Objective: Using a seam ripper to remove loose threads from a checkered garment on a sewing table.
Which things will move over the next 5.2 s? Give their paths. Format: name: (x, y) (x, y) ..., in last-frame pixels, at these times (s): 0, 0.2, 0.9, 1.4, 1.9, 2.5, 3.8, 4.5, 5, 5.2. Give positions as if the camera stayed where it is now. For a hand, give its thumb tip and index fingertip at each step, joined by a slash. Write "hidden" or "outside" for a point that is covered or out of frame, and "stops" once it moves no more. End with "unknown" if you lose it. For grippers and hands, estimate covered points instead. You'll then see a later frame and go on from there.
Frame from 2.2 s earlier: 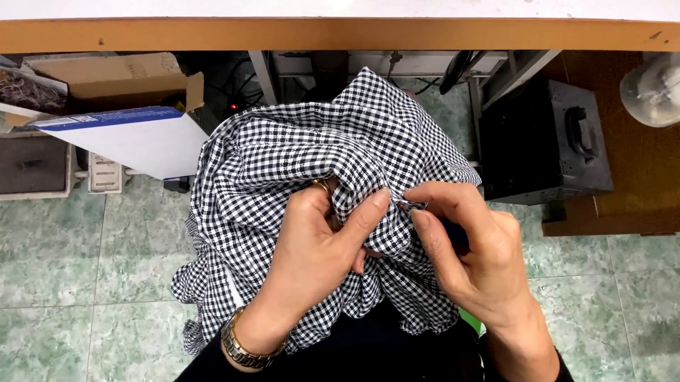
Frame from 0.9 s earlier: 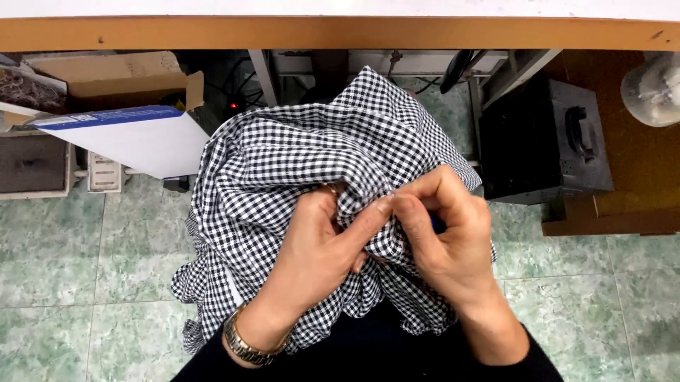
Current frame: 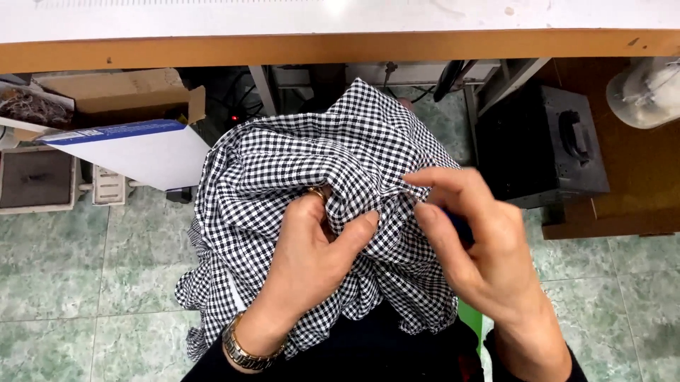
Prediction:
black and white checkered garment: (324, 180) (325, 180) (323, 183) (320, 184) (319, 185) (321, 186) (324, 185) (372, 229) (400, 239) (395, 236)
blue seam ripper: (455, 221) (442, 235) (439, 233) (437, 231) hidden hidden (432, 213) (511, 269) (552, 299) (533, 295)
left hand: (375, 210)/(361, 228) (376, 212)/(362, 231) (371, 204)/(341, 241) (372, 201)/(349, 238) (370, 203)/(361, 229) (370, 205)/(371, 221) (379, 214)/(358, 235) (295, 189)/(297, 199) (359, 178)/(364, 162) (338, 169)/(337, 166)
right hand: (420, 209)/(412, 179) (409, 222)/(403, 190) (401, 217)/(397, 190) (400, 217)/(395, 194) (408, 212)/(394, 198) (408, 212)/(393, 196) (400, 204)/(398, 199) (537, 194)/(514, 205) (513, 274)/(512, 313) (490, 274)/(485, 293)

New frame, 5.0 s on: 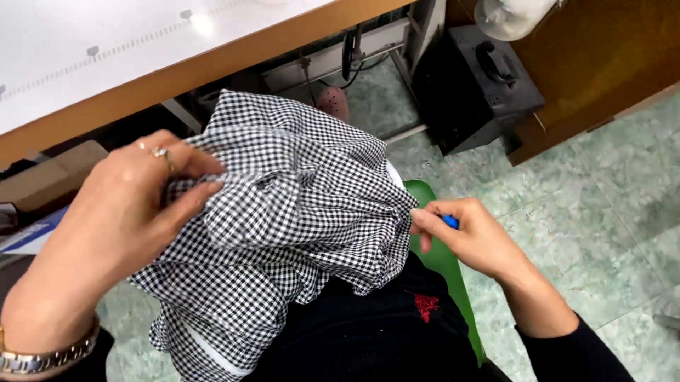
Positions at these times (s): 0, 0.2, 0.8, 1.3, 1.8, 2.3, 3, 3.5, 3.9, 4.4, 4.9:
black and white checkered garment: (282, 223) (278, 222) (275, 214) (272, 207) (288, 209) (254, 188) (249, 183) (251, 182) (282, 175) (293, 192) (281, 198)
blue seam ripper: (450, 222) (435, 225) (451, 183) (452, 183) (437, 181) (448, 176) (432, 189) (429, 180) (476, 156) (495, 144) (494, 140)
left hand: (214, 185)/(217, 170) (191, 185)/(192, 182) (148, 244)/(149, 238) (265, 181)/(265, 178) (282, 190)/(282, 186) (332, 176)/(339, 186) (316, 189)/(333, 187) (326, 201)/(332, 196) (274, 191)/(284, 175) (203, 192)/(196, 170) (165, 200)/(132, 162)
right hand: (412, 214)/(425, 248) (393, 221)/(398, 239) (411, 169)/(420, 178) (412, 168)/(418, 178) (397, 170)/(410, 160) (414, 169)/(422, 164) (396, 186)/(400, 193) (398, 171)/(405, 191) (439, 143)/(439, 152) (460, 130)/(466, 146) (461, 131)/(469, 145)

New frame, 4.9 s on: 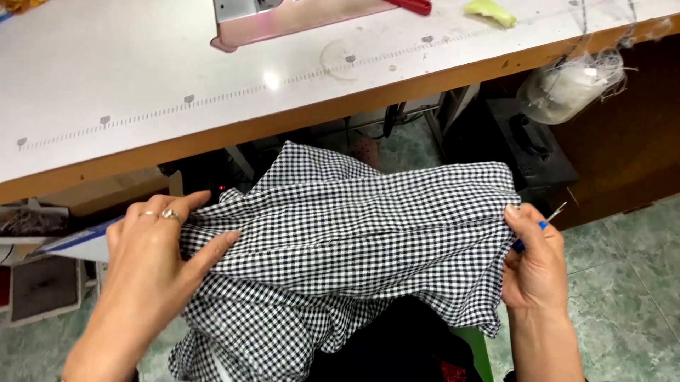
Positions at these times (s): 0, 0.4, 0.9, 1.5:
black and white checkered garment: (335, 249) (325, 247) (327, 250) (322, 258)
blue seam ripper: (542, 225) (562, 215) (565, 208) (586, 202)
left hand: (231, 235)/(209, 196) (171, 227)/(185, 231) (199, 292)/(191, 278) (145, 266)/(174, 277)
right hand: (508, 210)/(516, 226) (528, 199)/(531, 207) (530, 193)/(534, 202) (551, 187)/(553, 190)

